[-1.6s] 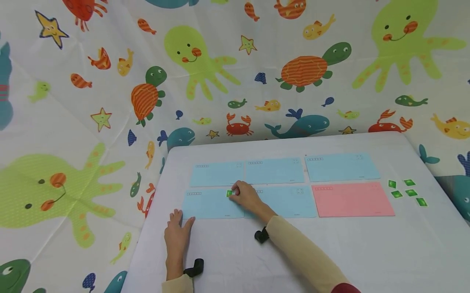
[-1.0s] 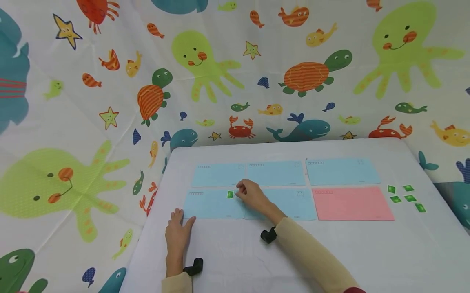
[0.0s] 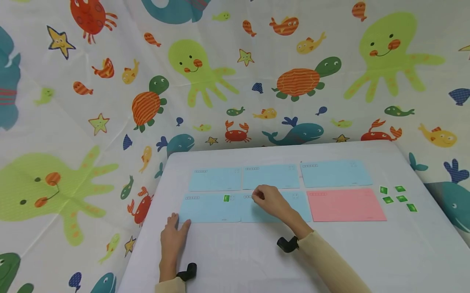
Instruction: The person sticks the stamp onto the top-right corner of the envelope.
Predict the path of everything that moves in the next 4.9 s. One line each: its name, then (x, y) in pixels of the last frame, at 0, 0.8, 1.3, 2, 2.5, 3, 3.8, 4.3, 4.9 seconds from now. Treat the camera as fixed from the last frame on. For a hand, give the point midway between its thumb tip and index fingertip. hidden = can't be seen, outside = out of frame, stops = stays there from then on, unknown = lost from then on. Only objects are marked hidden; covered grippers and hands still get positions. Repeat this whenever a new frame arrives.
left hand: (176, 219) (195, 214) (222, 212) (234, 214) (238, 217) stops
right hand: (249, 199) (262, 203) (268, 205) (273, 205) (281, 202) (288, 199) (309, 191) (328, 184) (354, 177)

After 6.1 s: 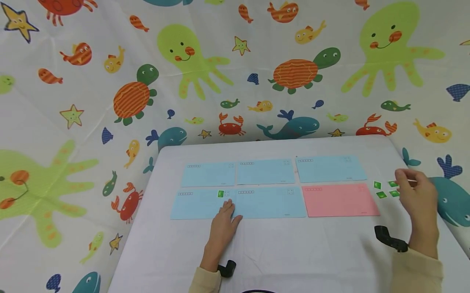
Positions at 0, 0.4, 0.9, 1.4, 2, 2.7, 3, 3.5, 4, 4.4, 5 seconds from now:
right hand: (401, 172) (395, 177) (392, 188) (387, 194) (385, 196) (384, 198) (384, 200) (386, 196) (389, 197) (391, 195) (386, 192)

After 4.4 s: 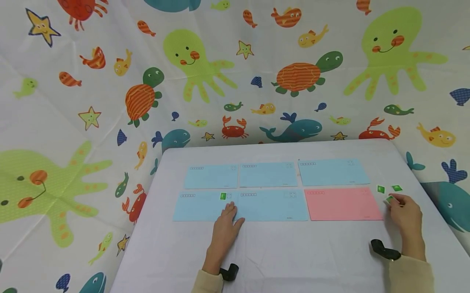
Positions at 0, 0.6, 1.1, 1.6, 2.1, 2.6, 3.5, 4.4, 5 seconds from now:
green postage stamp: (389, 199) (385, 195) (381, 194) (377, 191) (363, 189) (350, 187) (336, 185) (316, 186) (301, 190)
right hand: (395, 199) (390, 195) (386, 193) (379, 191) (365, 189) (351, 187) (339, 183) (318, 185) (301, 190)

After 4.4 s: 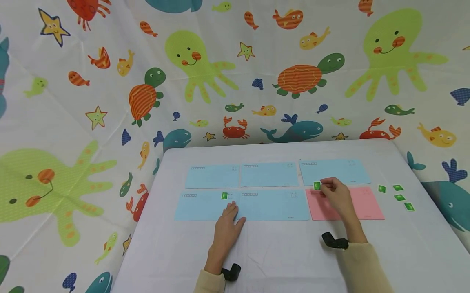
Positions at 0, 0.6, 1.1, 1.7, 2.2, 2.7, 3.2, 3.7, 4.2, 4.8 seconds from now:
green postage stamp: (317, 186) (302, 190) (292, 194) (288, 195) stops
right hand: (319, 185) (302, 190) (294, 192) (288, 195) (287, 195) (288, 195) (296, 192) (308, 191) (321, 192) (339, 191)

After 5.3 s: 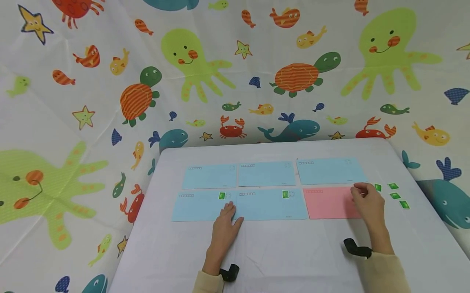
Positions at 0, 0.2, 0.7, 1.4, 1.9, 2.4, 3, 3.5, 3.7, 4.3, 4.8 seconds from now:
right hand: (352, 187) (359, 186) (374, 186) (380, 188) (377, 189) (376, 191) (378, 190) (376, 189) (376, 191) stops

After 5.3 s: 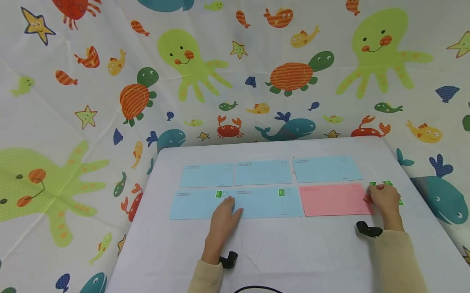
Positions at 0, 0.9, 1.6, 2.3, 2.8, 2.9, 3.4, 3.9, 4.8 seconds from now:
green postage stamp: (372, 184) (373, 185) (372, 188) (372, 188) (370, 188) (370, 189) (370, 188) (368, 188) (359, 186)
left hand: (234, 206) (277, 203) (298, 210) (303, 213) stops
right hand: (374, 189) (376, 189) (377, 192) (377, 192) (376, 192) (376, 192) (373, 192) (373, 191) (364, 187)

